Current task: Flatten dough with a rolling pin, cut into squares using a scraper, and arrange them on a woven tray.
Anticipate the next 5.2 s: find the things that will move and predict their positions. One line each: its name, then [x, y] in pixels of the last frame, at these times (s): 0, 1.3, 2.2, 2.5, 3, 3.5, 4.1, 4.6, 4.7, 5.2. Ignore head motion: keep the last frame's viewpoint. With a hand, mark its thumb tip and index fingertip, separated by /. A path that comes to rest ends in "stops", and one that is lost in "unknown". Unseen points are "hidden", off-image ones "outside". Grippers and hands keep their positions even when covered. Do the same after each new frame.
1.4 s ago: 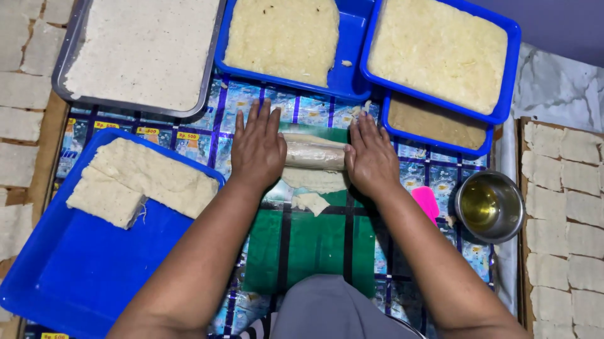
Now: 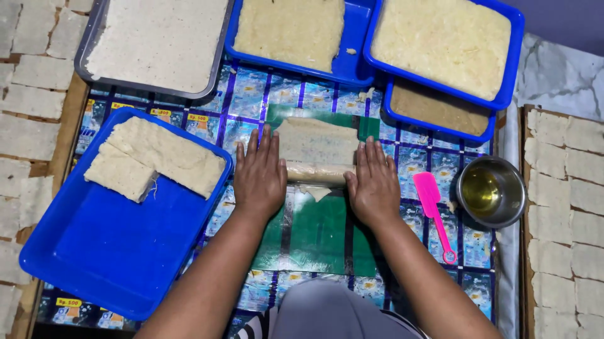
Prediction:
wooden rolling pin: [317, 173] [320, 163] [282, 144] [283, 143] [297, 152] [311, 165] [312, 163] [314, 143] [316, 140] [313, 180]
left hand: [282, 162]/[277, 134] [294, 150]/[285, 126] [245, 186]/[229, 162] [250, 185]/[228, 162] [255, 184]/[243, 157] [287, 141]/[280, 119] [283, 139]/[276, 114] [279, 104]/[265, 74] [283, 93]/[267, 61] [282, 187]/[273, 159]
right hand: [346, 173]/[360, 145] [349, 158]/[363, 130] [348, 198]/[353, 191] [318, 190]/[323, 186] [393, 148]/[383, 147] [343, 144]/[350, 124] [340, 142]/[356, 117] [340, 105]/[357, 70] [341, 98]/[364, 61] [340, 189]/[356, 157]

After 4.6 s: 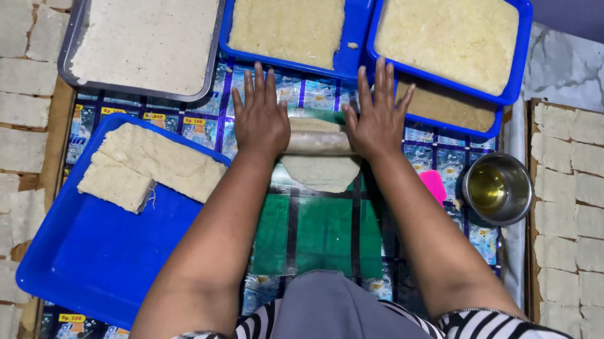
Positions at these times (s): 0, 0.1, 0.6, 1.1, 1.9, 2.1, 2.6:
wooden rolling pin: [318, 143] [320, 139] [317, 182] [325, 191] [336, 233] [335, 234] [321, 235]
small dough scrap: hidden hidden hidden [393, 169] [388, 163] [389, 161] [349, 193]
left hand: [282, 103]/[266, 71] [285, 91]/[269, 58] [285, 190]/[277, 161] [301, 205]/[287, 174] [293, 234]/[293, 211] stops
right hand: [345, 104]/[363, 67] [345, 96]/[370, 58] [345, 191]/[362, 158] [348, 210]/[368, 177] [388, 167]/[388, 159] [392, 161]/[390, 158] [355, 190]/[349, 191]

